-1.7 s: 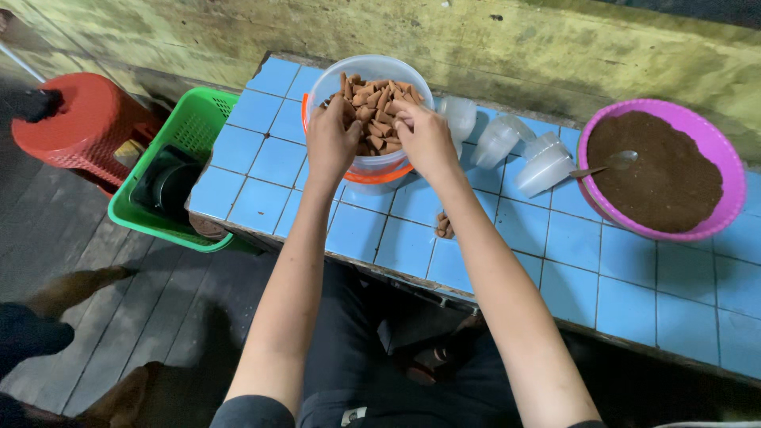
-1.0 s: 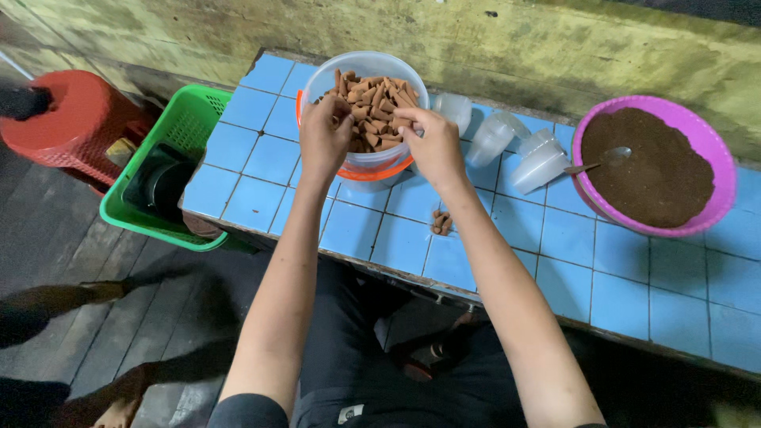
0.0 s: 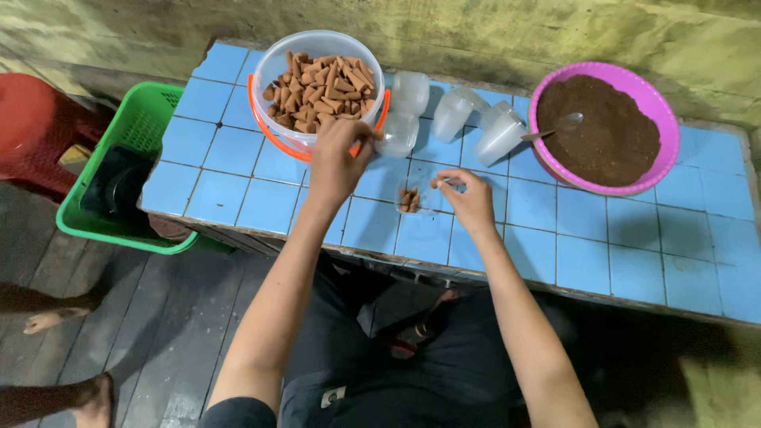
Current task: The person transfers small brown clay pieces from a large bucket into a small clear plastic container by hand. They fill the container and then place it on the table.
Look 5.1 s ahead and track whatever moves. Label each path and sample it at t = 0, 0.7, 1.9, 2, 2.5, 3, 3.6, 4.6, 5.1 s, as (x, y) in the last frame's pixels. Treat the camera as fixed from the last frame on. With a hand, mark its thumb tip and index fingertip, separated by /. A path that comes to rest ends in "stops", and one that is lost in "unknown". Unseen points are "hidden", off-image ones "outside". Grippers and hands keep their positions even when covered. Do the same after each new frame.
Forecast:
brown clay cone: (435, 183) (426, 196) (421, 199) (420, 200) (418, 200) (420, 201) stops
brown clay cone: (376, 136) (418, 195) (412, 200) stops
left hand: (371, 139)/(371, 134) (414, 188)/(415, 185) (405, 196)/(402, 188) (403, 200)/(399, 188) (401, 201)/(399, 188) (404, 201)/(401, 187) (405, 200)/(402, 188) (400, 203)/(398, 200) (403, 203)/(398, 202)
right hand: (438, 184)/(439, 174) (428, 205)/(429, 198) (423, 204)/(427, 200) (421, 205)/(426, 202) (424, 205)/(425, 203) (427, 208)/(425, 201) (430, 208)/(431, 206) (434, 205)/(427, 203) (429, 212)/(429, 204)

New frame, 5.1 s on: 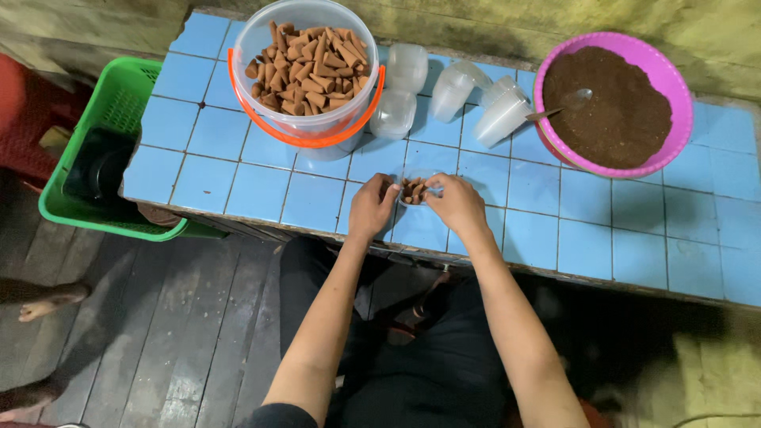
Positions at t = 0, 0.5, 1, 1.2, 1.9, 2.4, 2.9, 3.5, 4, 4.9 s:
brown clay cone: hidden hidden hidden hidden hidden (307, 68) (370, 135) (423, 191) stops
left hand: (398, 186)/(393, 185) (387, 182)/(390, 186) (381, 180)/(381, 193) (388, 178)/(391, 193) (317, 96)/(317, 76) (310, 72)/(299, 69) (375, 134)/(373, 130) (421, 196)/(421, 193) (423, 194)/(423, 197) (426, 201)/(424, 197)
right hand: (426, 196)/(426, 187) (436, 181)/(438, 173) (457, 183)/(454, 177) (456, 181)/(452, 176) (451, 182)/(445, 178) (448, 184)/(443, 174) (444, 187)/(440, 175) (438, 191)/(438, 172) stops

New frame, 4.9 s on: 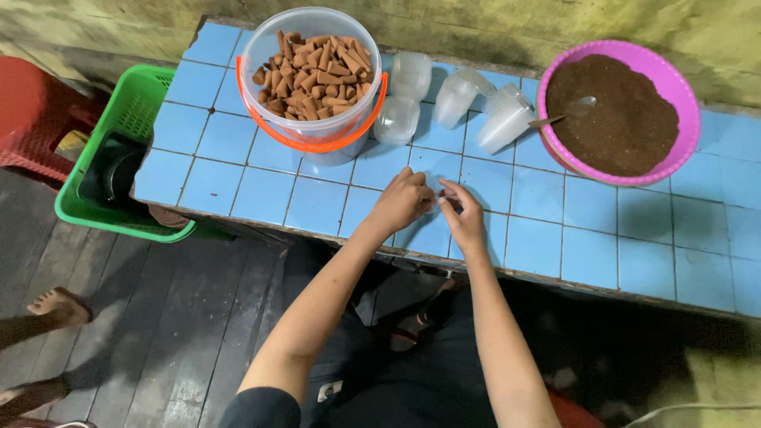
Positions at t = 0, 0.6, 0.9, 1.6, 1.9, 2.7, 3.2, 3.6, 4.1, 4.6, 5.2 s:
brown clay cone: hidden hidden hidden hidden hidden hidden hidden (329, 75) (366, 70) (447, 141) (435, 191)
brown clay cone: hidden hidden hidden hidden hidden hidden hidden hidden (294, 79) (318, 100) (406, 185)
left hand: (428, 207)/(426, 203) (392, 194)/(390, 187) (408, 201)/(401, 185) (392, 199)/(396, 193) (387, 198)/(385, 215) (295, 92)/(293, 85) (314, 106)/(305, 97) (309, 105)/(299, 96) (296, 88)/(285, 73) (314, 107)/(307, 95) (404, 189)/(402, 179)
right hand: (439, 199)/(439, 181) (449, 191)/(446, 198) (439, 195)/(438, 178) (448, 193)/(448, 195) (461, 187)/(452, 200) (355, 85)/(338, 70) (324, 86)/(308, 72) (329, 83)/(325, 70) (368, 70)/(366, 47) (445, 140)/(448, 124) (440, 197)/(440, 182)

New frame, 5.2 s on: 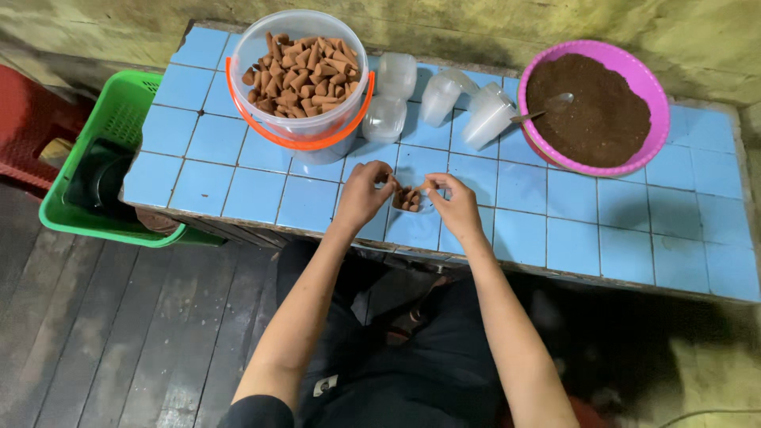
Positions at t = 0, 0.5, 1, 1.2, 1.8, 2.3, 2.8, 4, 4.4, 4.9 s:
brown clay cone: (394, 181) (407, 189) (409, 192) (407, 191) (408, 192) (406, 191) stops
left hand: (392, 184)/(389, 175) (400, 191)/(401, 179) (402, 192)/(403, 183) (401, 190)/(403, 183) (399, 194)/(401, 189) (398, 199)/(405, 186) (399, 199)/(402, 186) (404, 209)/(405, 185) (407, 218)/(405, 185) (408, 220)/(401, 184)

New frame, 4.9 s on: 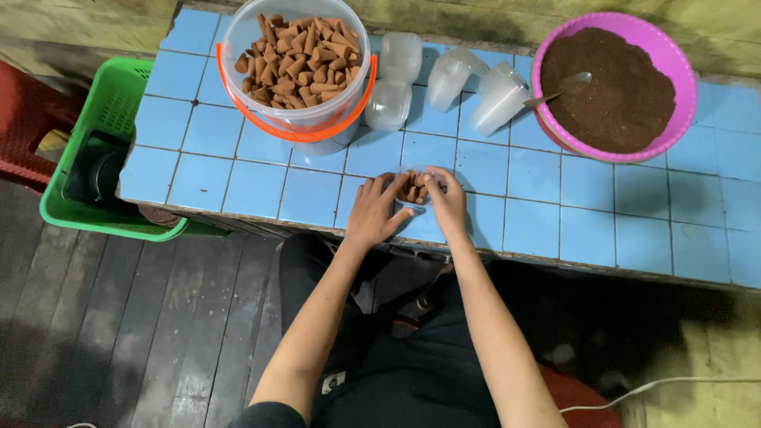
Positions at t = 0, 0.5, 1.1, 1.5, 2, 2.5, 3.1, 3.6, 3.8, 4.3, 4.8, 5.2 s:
left hand: (415, 212)/(407, 174) (405, 203)/(395, 171) (413, 213)/(404, 180) (413, 213)/(404, 179) (413, 213)/(404, 181) (410, 208)/(397, 176) (372, 180)/(368, 202) (373, 179)/(369, 200) (360, 160)/(367, 181) (285, 53)/(279, 46) (306, 85)/(296, 51) (307, 82)/(297, 60)
right hand: (426, 176)/(427, 166) (429, 184)/(433, 165) (428, 186)/(436, 167) (412, 187)/(428, 164) (409, 193)/(426, 162) (433, 181)/(432, 163) (460, 175)/(455, 184) (481, 165)/(460, 176) (470, 140)/(462, 139) (365, 61)/(346, 46) (342, 55)/(338, 43) (343, 52)/(345, 40)

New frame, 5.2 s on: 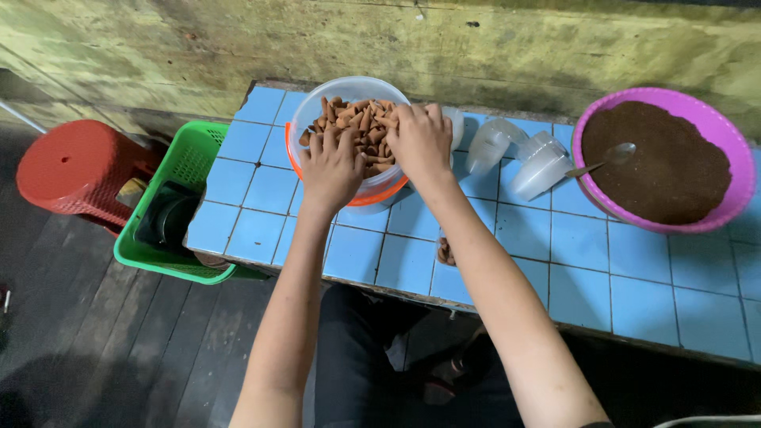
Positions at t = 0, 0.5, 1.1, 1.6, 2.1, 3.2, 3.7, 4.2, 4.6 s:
brown clay cone: (384, 121) (391, 118) (390, 119) (446, 133) (470, 226) (463, 245) stops
brown clay cone: hidden hidden (363, 102) (343, 132) (412, 205) (456, 245) stops
left hand: (362, 156)/(354, 137) (366, 133)/(356, 116) (357, 115)/(350, 119) (346, 129)/(337, 131) (411, 204)/(405, 195) (451, 251)/(451, 250) (451, 255)/(453, 249) (429, 249)/(425, 240) (445, 263)/(435, 239)
right hand: (395, 131)/(397, 121) (396, 131)/(401, 122) (395, 132)/(399, 122) (453, 135)/(460, 128) (477, 230)/(480, 216) (466, 259)/(467, 249) stops

